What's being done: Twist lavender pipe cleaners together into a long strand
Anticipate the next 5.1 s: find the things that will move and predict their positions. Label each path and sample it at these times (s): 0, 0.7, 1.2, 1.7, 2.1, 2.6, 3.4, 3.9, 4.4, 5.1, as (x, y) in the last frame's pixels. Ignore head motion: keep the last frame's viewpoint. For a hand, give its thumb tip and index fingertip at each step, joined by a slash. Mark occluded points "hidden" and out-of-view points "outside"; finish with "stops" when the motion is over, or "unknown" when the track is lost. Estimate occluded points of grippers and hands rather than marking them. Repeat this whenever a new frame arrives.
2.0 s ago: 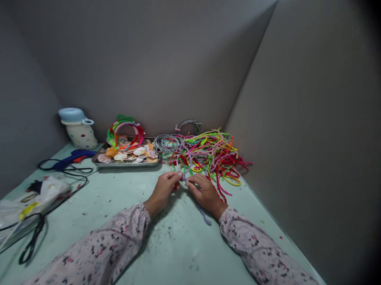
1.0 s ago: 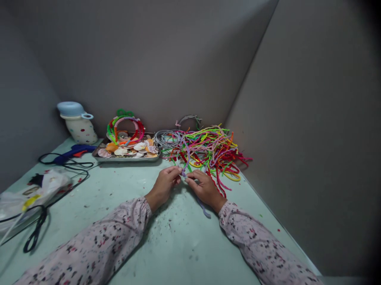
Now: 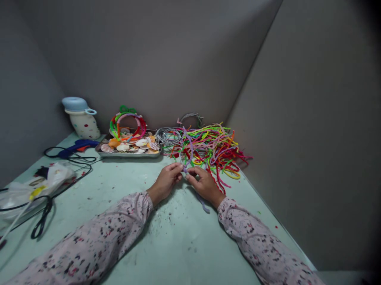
right hand: (187, 176)/(186, 174) (188, 176)/(186, 176) (189, 175)/(186, 176) (189, 175)/(187, 177) (190, 174)/(187, 176) (190, 174)/(188, 176) (190, 174)/(187, 176) (190, 174)/(187, 177) (192, 170)/(189, 170) (191, 171)/(190, 168)

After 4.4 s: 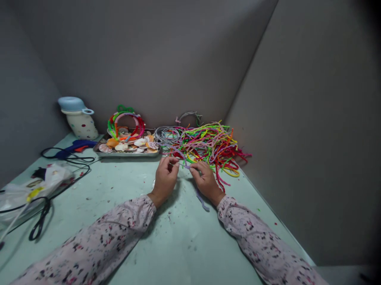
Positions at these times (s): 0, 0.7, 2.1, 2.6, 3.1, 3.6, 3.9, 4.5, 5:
left hand: (179, 165)/(179, 163) (185, 169)/(187, 168) stops

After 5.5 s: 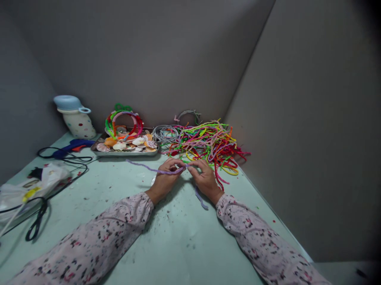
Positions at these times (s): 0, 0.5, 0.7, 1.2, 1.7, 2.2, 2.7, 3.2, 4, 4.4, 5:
left hand: (185, 169)/(185, 167) (185, 167)/(185, 167) (184, 168)/(185, 168) (184, 167)/(177, 157) (185, 165)/(183, 170) stops

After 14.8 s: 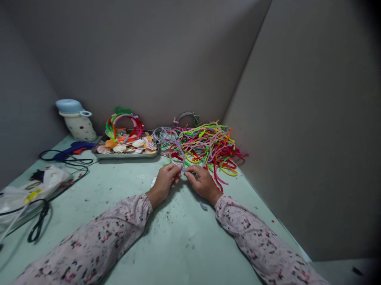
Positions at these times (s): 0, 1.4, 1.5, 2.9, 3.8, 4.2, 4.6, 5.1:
left hand: (182, 165)/(180, 172) (182, 165)/(181, 170) (182, 165)/(182, 170) (182, 166)/(181, 169) (179, 167)/(181, 163) (180, 167)/(183, 169) stops

